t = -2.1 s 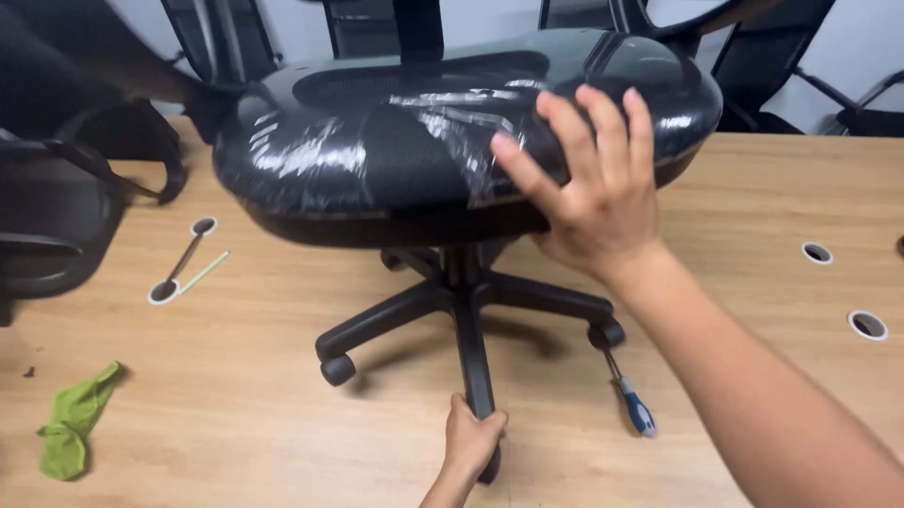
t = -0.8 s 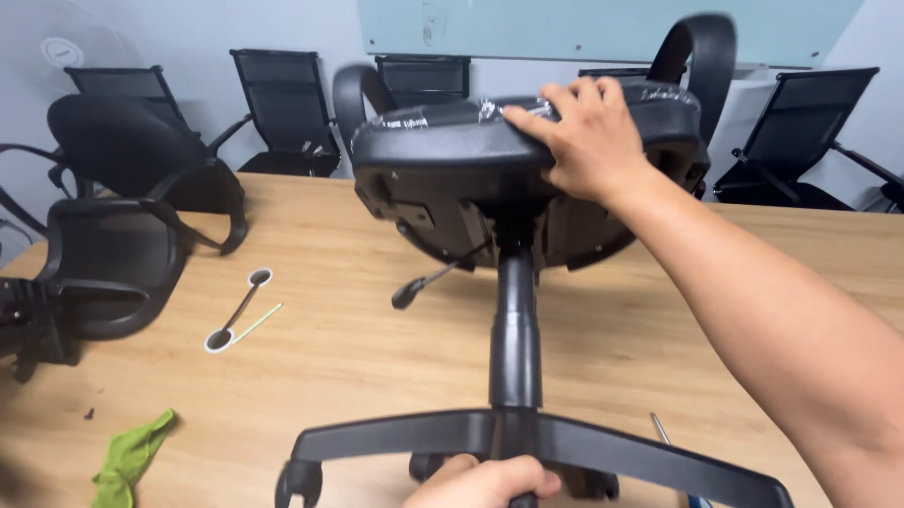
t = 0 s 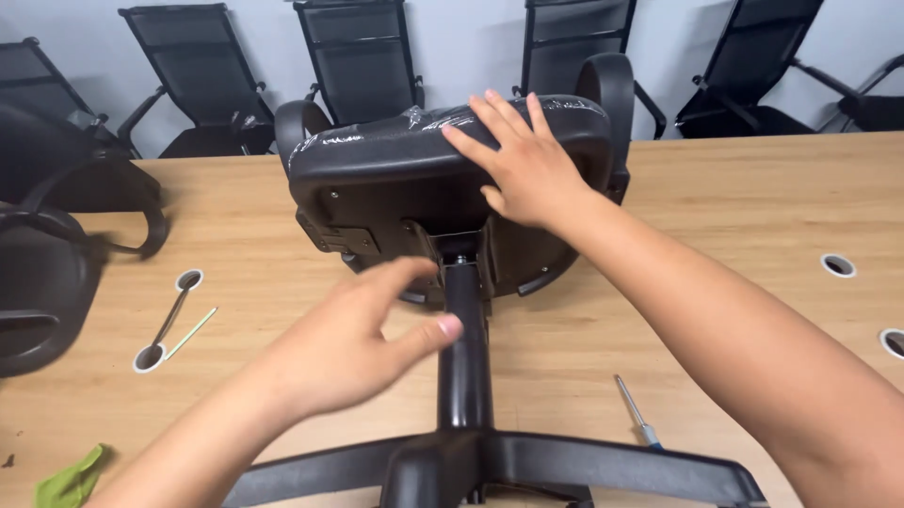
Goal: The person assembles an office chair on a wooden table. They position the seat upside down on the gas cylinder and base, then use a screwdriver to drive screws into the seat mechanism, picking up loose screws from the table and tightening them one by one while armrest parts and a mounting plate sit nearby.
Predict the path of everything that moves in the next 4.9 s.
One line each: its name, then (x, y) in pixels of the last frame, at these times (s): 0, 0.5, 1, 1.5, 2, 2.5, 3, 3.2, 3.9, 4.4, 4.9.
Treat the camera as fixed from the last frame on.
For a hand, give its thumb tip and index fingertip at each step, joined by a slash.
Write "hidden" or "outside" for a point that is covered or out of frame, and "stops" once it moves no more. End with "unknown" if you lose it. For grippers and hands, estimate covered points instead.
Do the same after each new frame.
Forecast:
black office chair: (458, 247) (480, 260) (485, 285) (451, 282) (474, 273) (465, 261) (487, 272) stops
blue and white screwdriver: (646, 430) (646, 430) (646, 430) (646, 430) (646, 430) (632, 408) (595, 361) (566, 348) (557, 326) (607, 330) (620, 326)
left hand: (452, 328)/(430, 268) (441, 399)/(429, 353) (442, 464)/(439, 411) (489, 396)/(447, 338) (492, 320)/(467, 295) (481, 311)/(461, 284) (495, 295)/(488, 287) (542, 284)/(544, 292) (553, 281)/(551, 272) (602, 289)/(600, 285) (613, 289)/(607, 282)
right hand: (490, 192)/(447, 133) (564, 401)/(552, 354) (569, 463)/(590, 475) (542, 481)/(527, 469) (563, 338)/(559, 329) (623, 402)/(625, 387) (585, 358)/(581, 339) (549, 338)/(556, 319) (548, 343)/(539, 342) (605, 343)/(596, 355) (630, 340)/(608, 339)

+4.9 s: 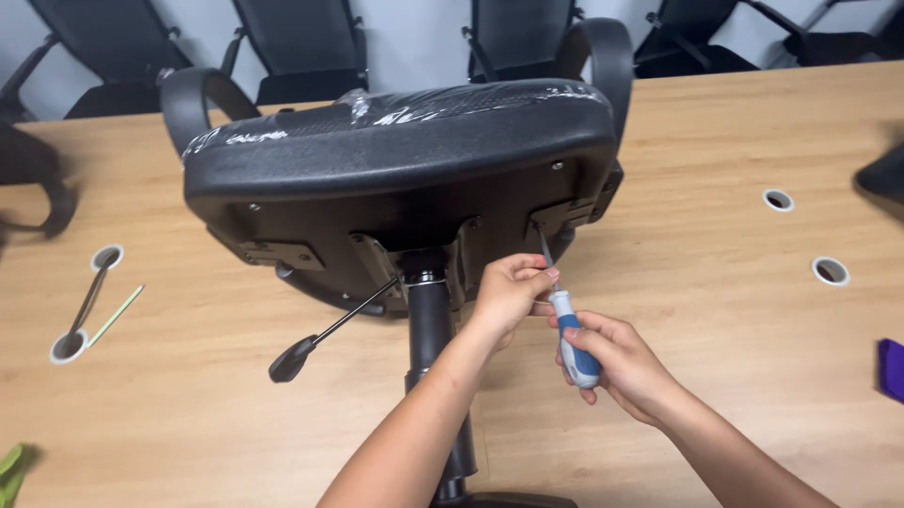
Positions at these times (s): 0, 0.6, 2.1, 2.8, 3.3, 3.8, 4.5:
right hand: (570, 330)/(548, 327) (580, 314)/(553, 313) (587, 342)/(583, 331) (622, 321)/(587, 320) (597, 324)/(583, 322) (578, 334)/(570, 327) (587, 321)/(547, 332)

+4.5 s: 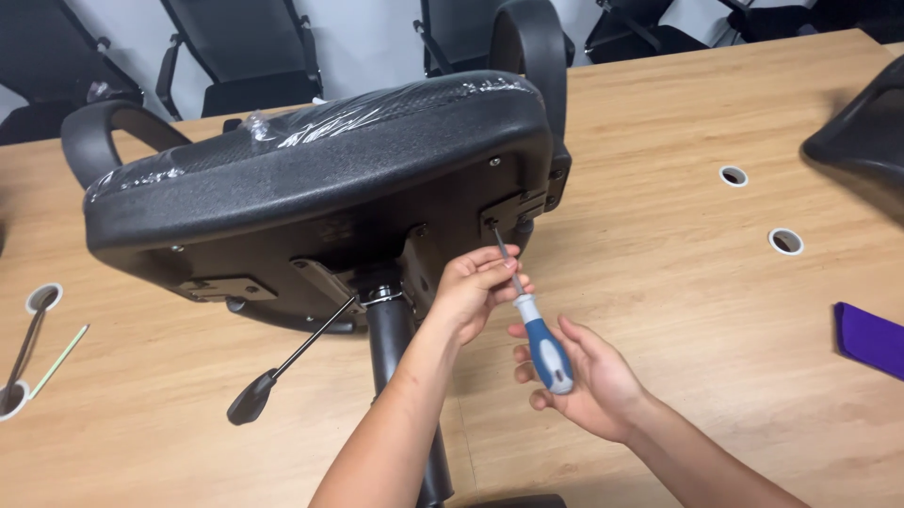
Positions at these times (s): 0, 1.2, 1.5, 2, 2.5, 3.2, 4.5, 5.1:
blue and white screwdriver: (528, 309) (531, 304) (524, 303) (518, 313) (514, 344) (547, 298) (568, 290) (553, 295)
small dark screw: (492, 223) (487, 222) (488, 223) (489, 218) (506, 273) (533, 360) stops
left hand: (512, 260)/(518, 251) (512, 255)/(513, 260) (505, 258)/(514, 260) (496, 261)/(511, 261) (503, 296)/(511, 300) (523, 251)/(530, 261) (526, 248)/(535, 252) (530, 252)/(537, 248)
right hand: (555, 318)/(517, 332) (554, 314)/(525, 324) (561, 271)/(530, 298) (497, 217)/(486, 237) (541, 354)/(546, 358) (571, 313)/(538, 321) (601, 300)/(556, 306) (574, 312)/(550, 312)

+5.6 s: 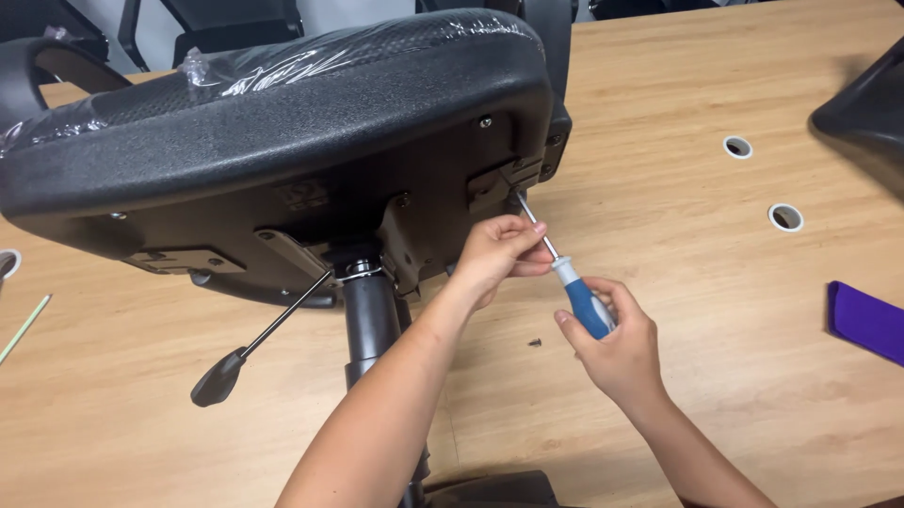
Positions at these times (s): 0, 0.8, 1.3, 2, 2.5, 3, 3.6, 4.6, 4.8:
blue and white screwdriver: (566, 271) (557, 266) (556, 272) (565, 273) (568, 271) (565, 271) (507, 295) (523, 331) (551, 293)
small dark screw: (518, 192) (506, 193) (509, 194) (514, 193) (513, 192) (512, 197) (516, 195) (545, 315) (543, 321)
left hand: (537, 225)/(540, 234) (545, 236)/(543, 251) (538, 233)/(536, 240) (546, 235)/(552, 227) (546, 236)/(550, 233) (543, 237)/(549, 232) (518, 246)/(531, 240) (537, 292)/(539, 295) (533, 236)/(536, 241)
right hand: (560, 313)/(570, 288) (577, 299)/(580, 256) (560, 314)/(573, 269) (604, 293)/(576, 269) (615, 292)/(593, 270) (620, 273)/(593, 259) (522, 189)/(518, 207) (545, 319)/(541, 313) (567, 285)/(531, 299)

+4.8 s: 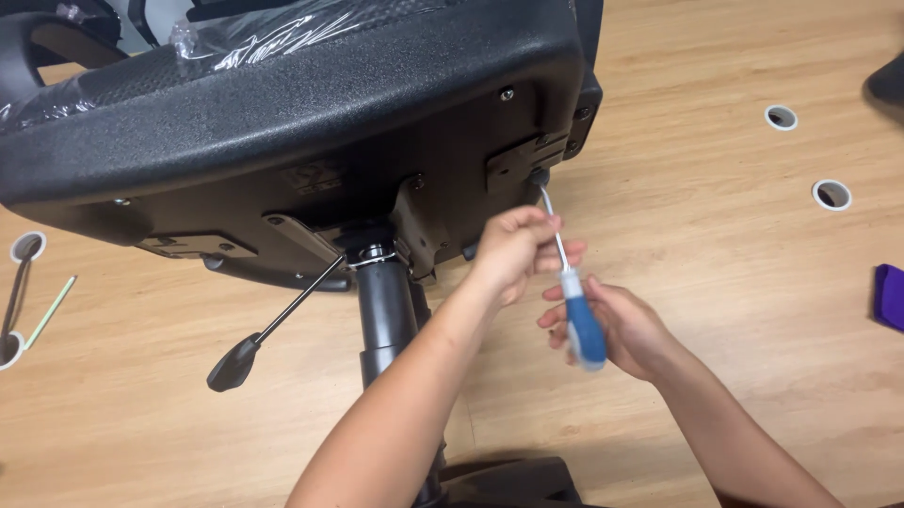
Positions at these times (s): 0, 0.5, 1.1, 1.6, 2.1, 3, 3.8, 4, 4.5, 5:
blue and white screwdriver: (571, 284) (585, 234) (599, 218) (585, 221) (588, 214) (569, 215) (588, 218) (590, 219) (603, 209) (594, 212)
small dark screw: (560, 312) (550, 346) stops
left hand: (554, 223)/(557, 228) (561, 173)/(567, 186) (564, 154)/(570, 175) (565, 154)/(567, 175) (554, 147)/(567, 164) (562, 147)/(554, 183) (562, 157)/(562, 178) (566, 157)/(564, 176) (563, 152)/(564, 165) (562, 154)/(560, 163)
right hand: (587, 276)/(549, 289) (615, 244)/(570, 248) (634, 225)/(583, 229) (584, 243)/(586, 233) (637, 226)/(583, 235) (598, 273)/(578, 229) (594, 275)/(599, 236) (592, 270)/(603, 233) (675, 235)/(631, 217) (654, 244)/(619, 223)

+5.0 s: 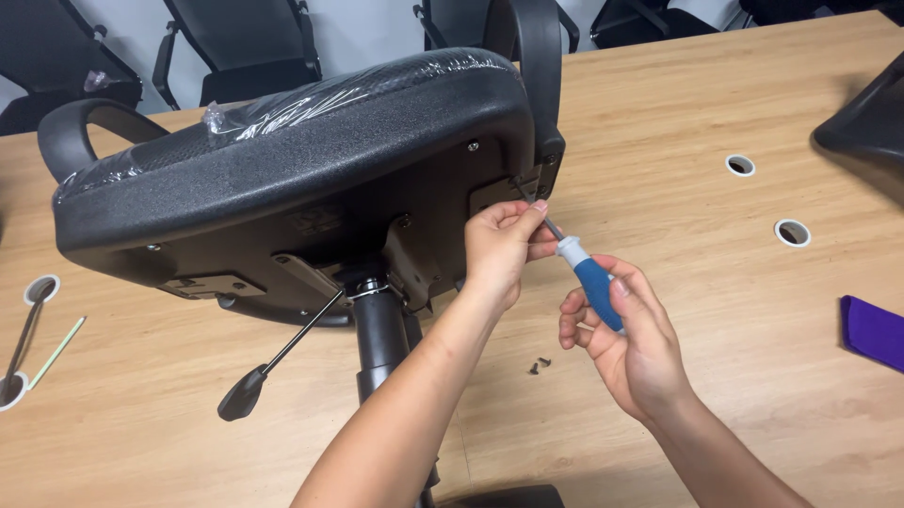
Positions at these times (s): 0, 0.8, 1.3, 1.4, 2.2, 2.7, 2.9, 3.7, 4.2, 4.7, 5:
right hand: (623, 280)/(593, 262) (580, 298)/(586, 263) (572, 293)/(592, 264) (573, 298)/(597, 261) (574, 315)/(591, 268) (589, 309)/(605, 254) (602, 304)/(589, 278) (593, 295)/(587, 272) (586, 302)/(600, 259) (579, 302)/(607, 258) (592, 303)/(581, 277)

